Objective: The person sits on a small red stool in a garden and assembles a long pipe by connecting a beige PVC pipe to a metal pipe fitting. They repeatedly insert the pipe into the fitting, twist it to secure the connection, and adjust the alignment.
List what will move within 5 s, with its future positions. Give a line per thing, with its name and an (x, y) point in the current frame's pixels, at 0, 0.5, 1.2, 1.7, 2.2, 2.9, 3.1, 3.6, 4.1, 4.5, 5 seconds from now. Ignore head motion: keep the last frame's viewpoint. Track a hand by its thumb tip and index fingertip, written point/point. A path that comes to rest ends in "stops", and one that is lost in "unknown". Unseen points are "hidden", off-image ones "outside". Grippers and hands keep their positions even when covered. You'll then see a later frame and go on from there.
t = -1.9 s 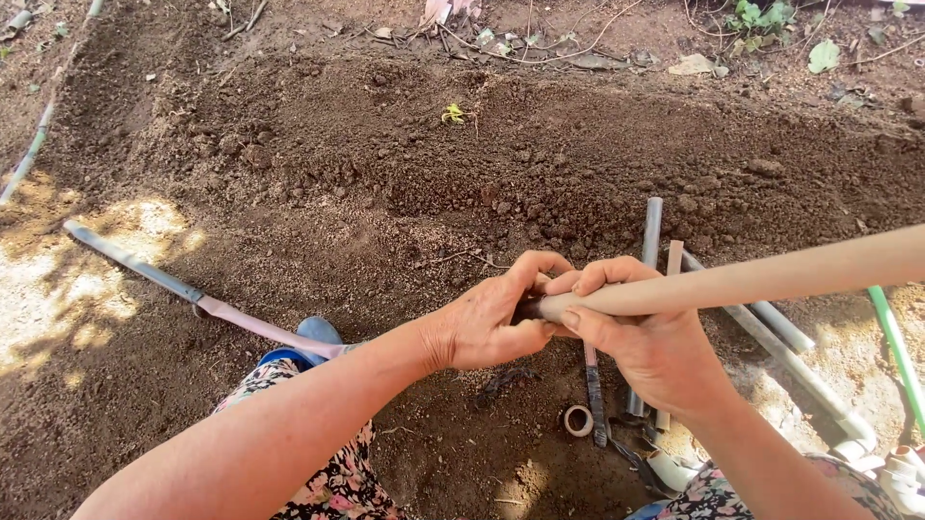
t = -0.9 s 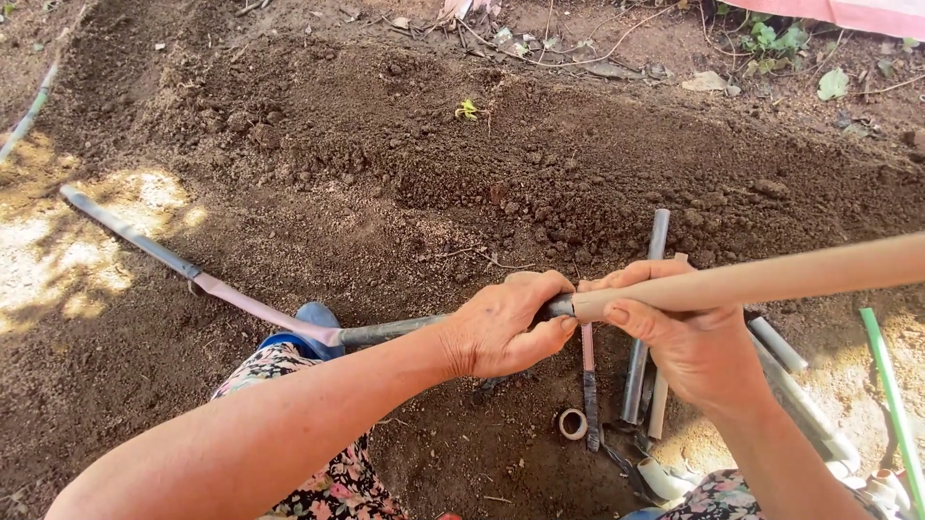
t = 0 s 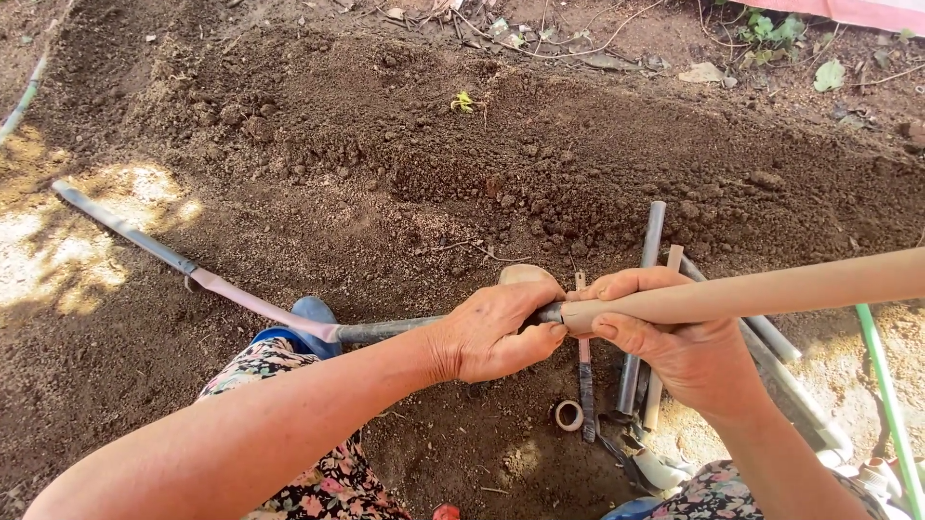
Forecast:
beige PVC pipe: (752, 295) (760, 304) (759, 321) (753, 325) (760, 308) (760, 299) (761, 294) (770, 296) (758, 285) (768, 284) (774, 283)
long gray and pink jointed pipe: (277, 313) (283, 316) (289, 317) (287, 317) (283, 317) (284, 314) (283, 317) (285, 319) (281, 318) (287, 318) (296, 320)
left hand: (556, 328)/(552, 323) (556, 339)/(554, 324) (561, 350)/(551, 330) (557, 352)/(552, 335) (562, 343)/(559, 315) (570, 328)/(569, 304) (570, 330)/(571, 304) (568, 332)/(569, 309) (567, 337)/(567, 308) (567, 342)/(567, 315) (568, 353)/(568, 323)
right hand: (605, 328)/(598, 301) (603, 335)/(598, 309) (598, 342)/(590, 319) (593, 345)/(589, 321) (592, 336)/(589, 310) (585, 313)/(599, 305) (578, 314)/(592, 300) (580, 319)/(594, 301) (582, 319)/(595, 305) (575, 323)/(590, 310) (565, 332)/(584, 316)

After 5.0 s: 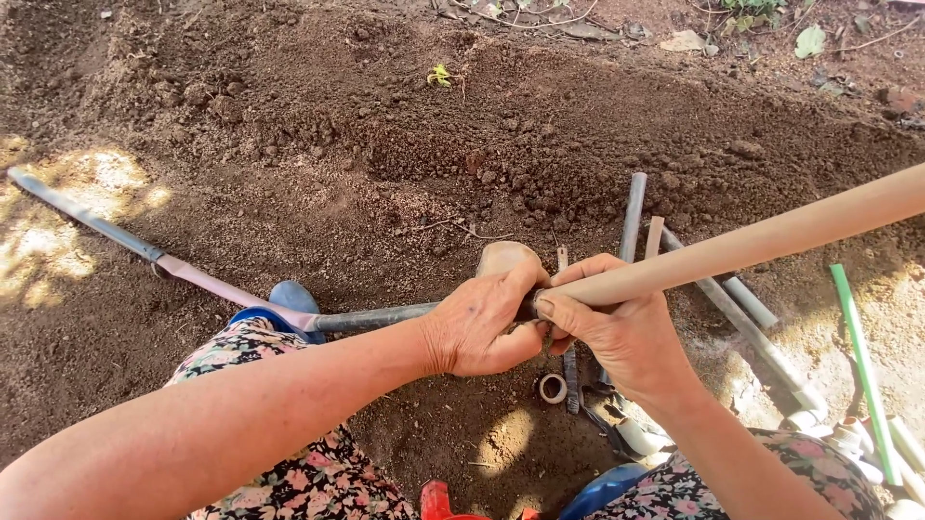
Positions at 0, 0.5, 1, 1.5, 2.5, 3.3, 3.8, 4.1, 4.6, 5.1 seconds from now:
beige PVC pipe: (744, 248) (737, 258) (739, 267) (730, 266) (721, 289) (726, 267) (688, 240) (676, 226) (684, 233) (666, 216)
long gray and pink jointed pipe: (256, 303) (254, 301) (252, 300) (251, 300) (243, 296) (230, 297) (204, 306) (198, 306) (203, 304) (190, 300)
left hand: (541, 327)/(542, 297) (537, 331)/(544, 305) (524, 337)/(542, 309) (522, 329)/(539, 313) (512, 345)/(523, 313) (517, 341)/(526, 315) (491, 320)/(497, 288) (481, 324)/(485, 278) (474, 340)/(484, 299) (493, 314)/(493, 282)
right hand: (538, 306)/(557, 290) (541, 314)/(559, 298) (531, 319)/(551, 303) (531, 321)/(547, 302) (518, 320)/(537, 298) (516, 314)/(534, 298) (480, 299)/(497, 290) (469, 299)/(486, 292) (465, 306)/(476, 307) (493, 281)/(503, 275)

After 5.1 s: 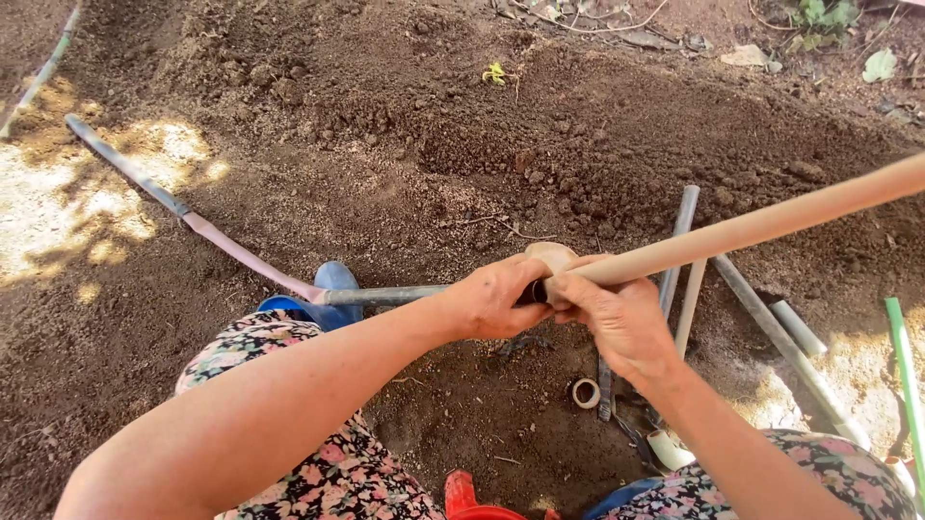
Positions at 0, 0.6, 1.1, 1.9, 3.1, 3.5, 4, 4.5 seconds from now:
beige PVC pipe: (744, 230) (826, 174) outside (686, 220) (673, 255) (713, 270) (705, 272) (750, 292)
long gray and pink jointed pipe: (269, 270) (296, 266) (302, 246) (263, 245) (251, 226) (255, 225) (265, 229) (296, 233)
left hand: (549, 312)/(551, 281) (530, 314)/(532, 288) (501, 252)/(506, 236) (486, 283)/(497, 248) (479, 272)/(480, 252) (486, 272)/(488, 252) (514, 265)/(518, 236) (555, 295)/(541, 278)
right hand: (556, 279)/(564, 275) (751, 286)/(760, 270) (918, 318)/outside (689, 328)/(705, 310) (688, 274)/(681, 266) (720, 278)/(717, 258) (729, 274)/(710, 273) (631, 288)/(608, 266)

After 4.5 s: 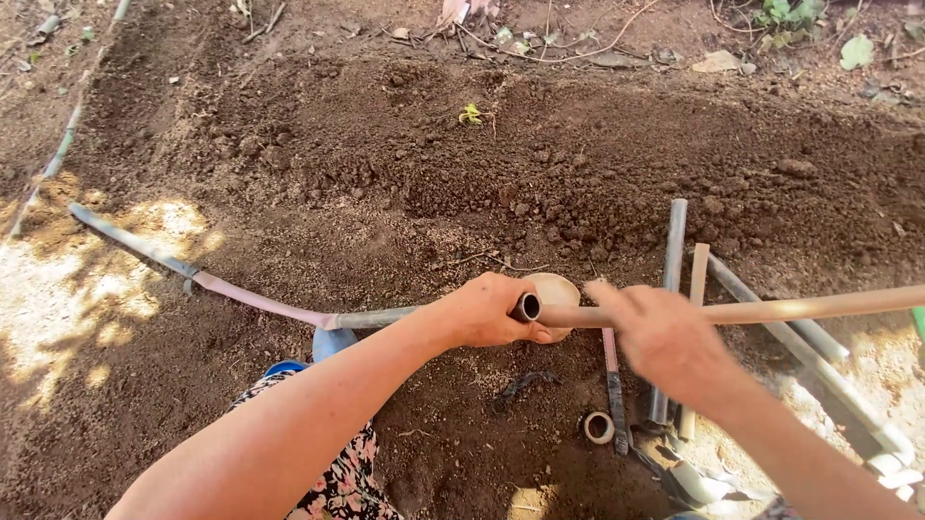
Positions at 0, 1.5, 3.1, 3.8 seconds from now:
beige PVC pipe: (744, 312) (776, 383) (752, 417) hidden
long gray and pink jointed pipe: (275, 306) (287, 305) (260, 328) (282, 330)
left hand: (542, 336)/(529, 318) (567, 371)/(554, 334) (571, 366)/(569, 319) (321, 336)/(343, 334)
right hand: (623, 318)/(597, 297) (580, 335)/(581, 304) (559, 373)/(562, 346) (618, 406)/(618, 377)

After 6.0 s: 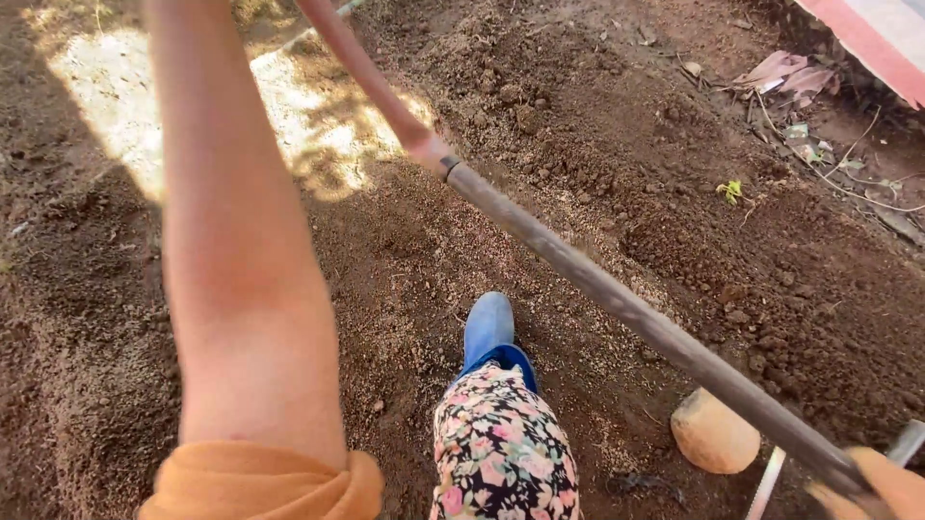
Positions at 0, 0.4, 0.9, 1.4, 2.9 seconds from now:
long gray and pink jointed pipe: (383, 94) (383, 226) (418, 276) (438, 324) (451, 301)
left hand: (381, 164)/(378, 151) (472, 294)/(468, 272) (593, 405)/(625, 334) (661, 446)/(673, 416) (657, 423)/(612, 417)
right hand: (779, 468)/(790, 463) (634, 420)/(647, 416) (638, 420)/(649, 390) outside (749, 518)/(739, 519)

